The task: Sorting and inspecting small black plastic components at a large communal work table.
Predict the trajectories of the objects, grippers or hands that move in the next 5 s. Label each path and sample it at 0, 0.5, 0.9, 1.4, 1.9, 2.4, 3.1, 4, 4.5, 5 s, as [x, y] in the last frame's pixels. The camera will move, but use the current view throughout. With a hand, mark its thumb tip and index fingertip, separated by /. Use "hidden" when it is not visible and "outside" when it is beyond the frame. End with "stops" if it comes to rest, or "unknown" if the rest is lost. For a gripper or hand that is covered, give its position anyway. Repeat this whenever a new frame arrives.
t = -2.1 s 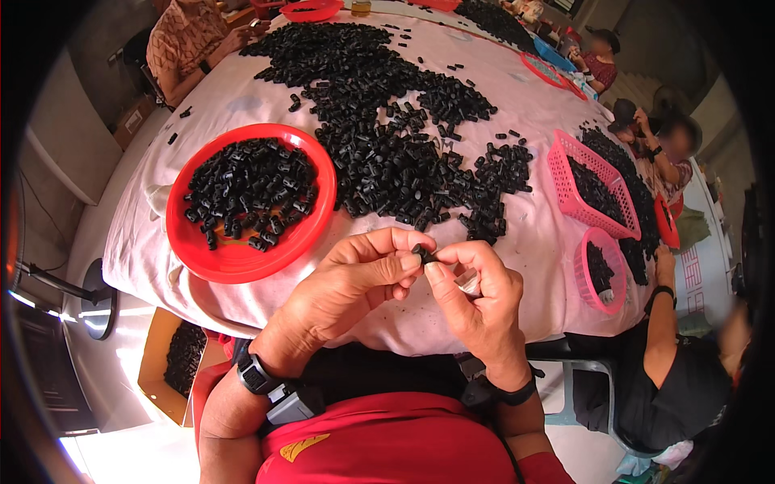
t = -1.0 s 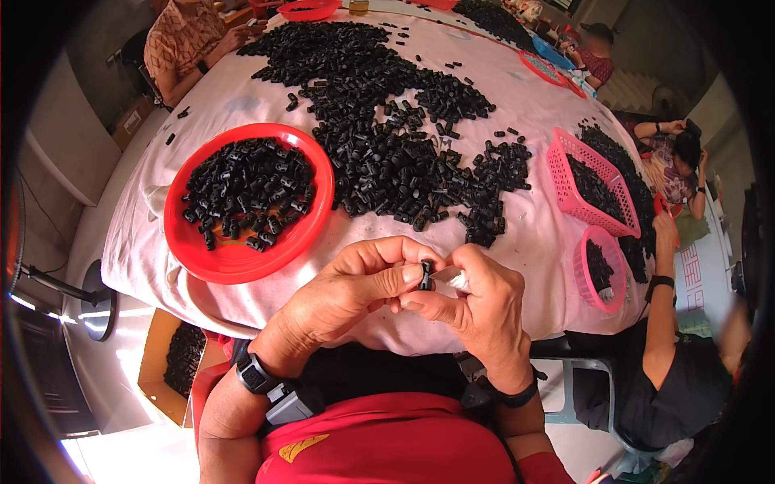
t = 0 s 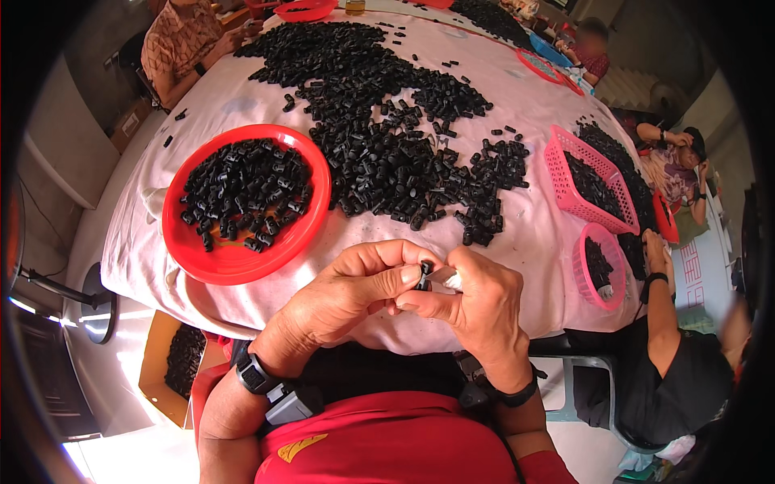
small blade with white wrapped handle: [446, 277] [450, 281] [443, 283] [466, 285] [462, 291] [467, 294] [450, 278] stops
left hand: [416, 268]/[441, 266] [413, 266]/[438, 264] [413, 269]/[439, 263] [411, 268]/[432, 261] [416, 274]/[432, 263] [412, 278]/[434, 261] [407, 267]/[430, 254] stops
right hand: [397, 304]/[455, 280] [397, 306]/[451, 280] [393, 306]/[448, 282] [431, 288]/[426, 260] [427, 288]/[428, 262] [433, 278]/[430, 264] [400, 303]/[442, 270] [398, 297]/[457, 277] [399, 295]/[451, 279] [401, 294]/[449, 274]

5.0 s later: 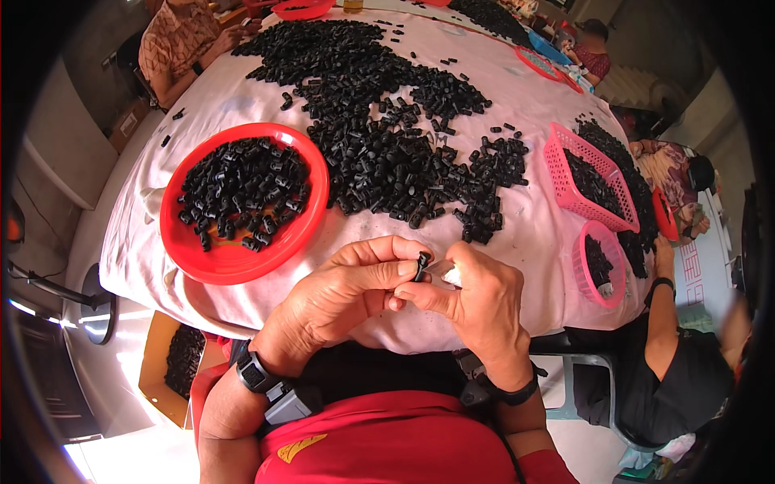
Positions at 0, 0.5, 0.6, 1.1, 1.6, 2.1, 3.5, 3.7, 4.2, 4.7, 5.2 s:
small black plastic component: [420, 267] [419, 267] [422, 271] [424, 275] [420, 280] [420, 281] [423, 281] [425, 282] [424, 283] [424, 285] [429, 280]
small blade with white wrapped handle: [447, 272] [456, 278] [453, 278] [458, 280] [460, 279] [460, 278] [464, 281] [465, 281] [467, 283] [468, 285] [476, 278]
left hand: [408, 266]/[427, 253] [405, 266]/[425, 255] [408, 268]/[428, 258] [411, 270]/[431, 269] [412, 270]/[429, 268] [411, 270]/[430, 273] [415, 272]/[436, 269] [412, 273]/[434, 272] [412, 274]/[436, 271] [411, 276]/[436, 272] [417, 274]/[440, 267]
right hand: [400, 293]/[449, 272] [418, 281]/[434, 245] [420, 283]/[426, 245] [427, 285]/[424, 257] [427, 283]/[422, 256] [427, 280]/[422, 258] [429, 283]/[427, 256] [430, 283]/[428, 256] [428, 283]/[428, 258] [430, 284]/[430, 258] [441, 275]/[433, 256]

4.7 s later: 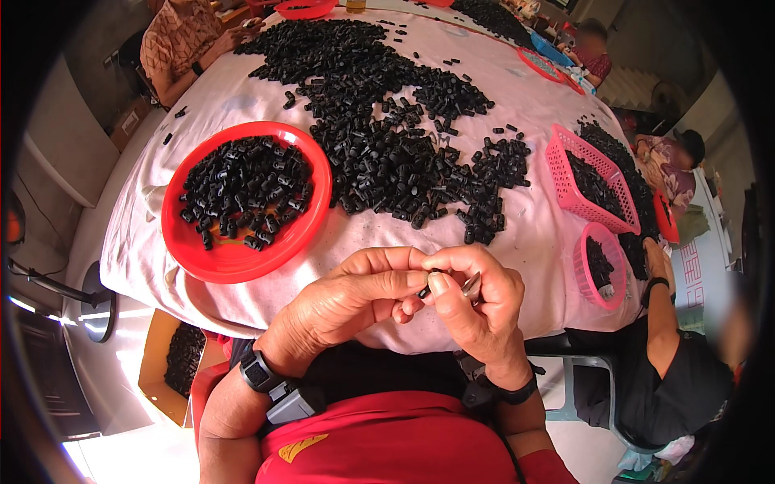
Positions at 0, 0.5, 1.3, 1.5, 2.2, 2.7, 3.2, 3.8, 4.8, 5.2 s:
small black plastic component: [427, 286] [432, 281] [435, 272] [438, 273] hidden hidden hidden hidden hidden hidden
small black plastic component: hidden hidden hidden hidden hidden [454, 236] [420, 258] [420, 251] [446, 272] [443, 276]
small blade with white wrapped handle: [471, 286] [479, 279] [476, 279] [483, 277] [478, 233] [475, 237] [458, 276] [475, 278] [467, 280] [465, 282]
left hand: [415, 276]/[439, 273] [421, 274]/[443, 268] [423, 279]/[440, 270] [425, 280]/[443, 269] [220, 163]/[242, 156] [353, 209]/[374, 205] [402, 250]/[420, 244] [410, 237]/[428, 231] [437, 261]/[467, 248] [435, 263]/[464, 252]
right hand: [433, 285]/[433, 259] [444, 276]/[436, 257] [440, 274]/[432, 257] [446, 272]/[440, 256] [463, 236]/[478, 228] [450, 241]/[456, 229] [415, 274]/[428, 253] [423, 278]/[445, 252] [415, 292]/[460, 268] [415, 296]/[458, 272]

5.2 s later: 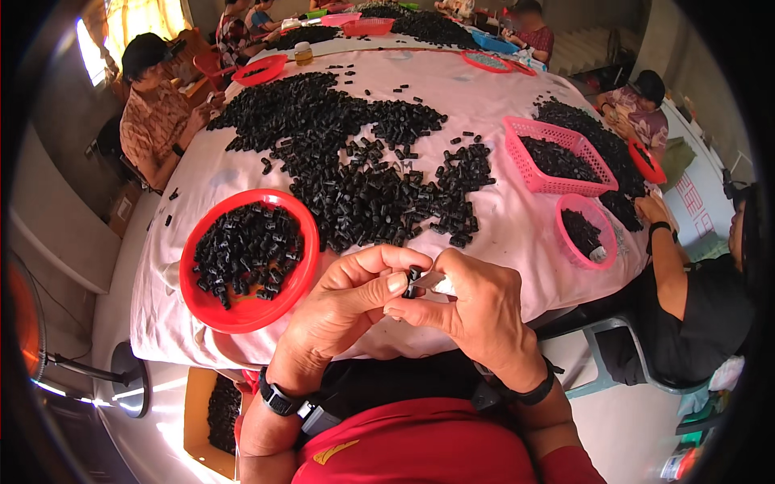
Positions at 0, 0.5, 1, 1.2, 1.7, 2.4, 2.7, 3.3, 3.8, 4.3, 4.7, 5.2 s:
small blade with white wrapped handle: [437, 283] [439, 283] [438, 283] [438, 281] [439, 284] [460, 293] [458, 298] [446, 285] [446, 284] [445, 284] [443, 283] [435, 290]
right hand: [397, 305]/[430, 277] [399, 306]/[436, 274] [397, 307]/[439, 284] [396, 308]/[440, 282] [399, 309]/[438, 286] [427, 302]/[424, 263] [416, 291]/[428, 275] [397, 317]/[443, 285] [397, 315]/[447, 285] [396, 308]/[447, 285] [398, 306]/[448, 286] [396, 313]/[437, 286]

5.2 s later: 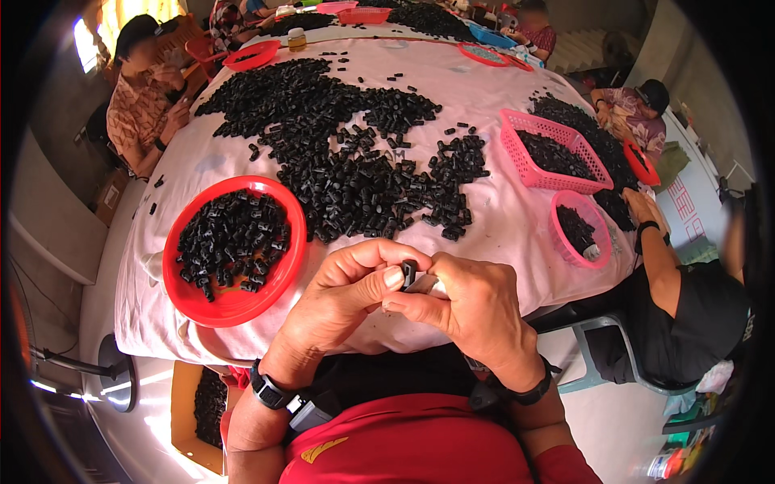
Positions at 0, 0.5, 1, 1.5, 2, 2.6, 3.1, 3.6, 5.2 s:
small blade with white wrapped handle: [429, 284] [438, 279] [456, 287] [457, 287] [466, 284] [454, 288] [438, 276] [438, 281] [454, 282]
left hand: [399, 270]/[425, 259] [401, 272]/[427, 261] [394, 269]/[417, 258] [394, 270]/[422, 261] [390, 263]/[415, 250] [394, 269]/[409, 258] [400, 276]/[420, 263] stops
right hand: [387, 308]/[431, 281] [389, 303]/[444, 282] [402, 302]/[438, 272] [422, 293]/[411, 257] [424, 283]/[425, 252] [402, 297]/[429, 272] [392, 306]/[434, 273] [393, 306]/[442, 282] [421, 288]/[414, 263]

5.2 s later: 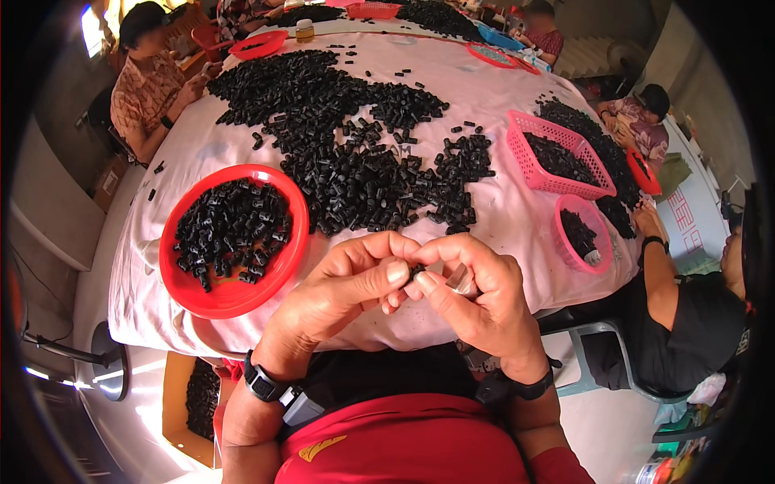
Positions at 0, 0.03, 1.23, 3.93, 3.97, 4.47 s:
small black plastic component: [415, 272] [418, 270] [412, 262] [418, 267] [416, 267] [417, 252]
left hand: [405, 270]/[425, 257] [407, 272]/[426, 256] [394, 259]/[420, 245] [401, 258]/[423, 248] [400, 257]/[422, 248] [395, 247]/[420, 237]
right hand: [427, 286]/[422, 260] [426, 286]/[421, 260] [409, 289]/[440, 254] [406, 290]/[442, 265] [413, 289]/[442, 261] [425, 271]/[433, 254]

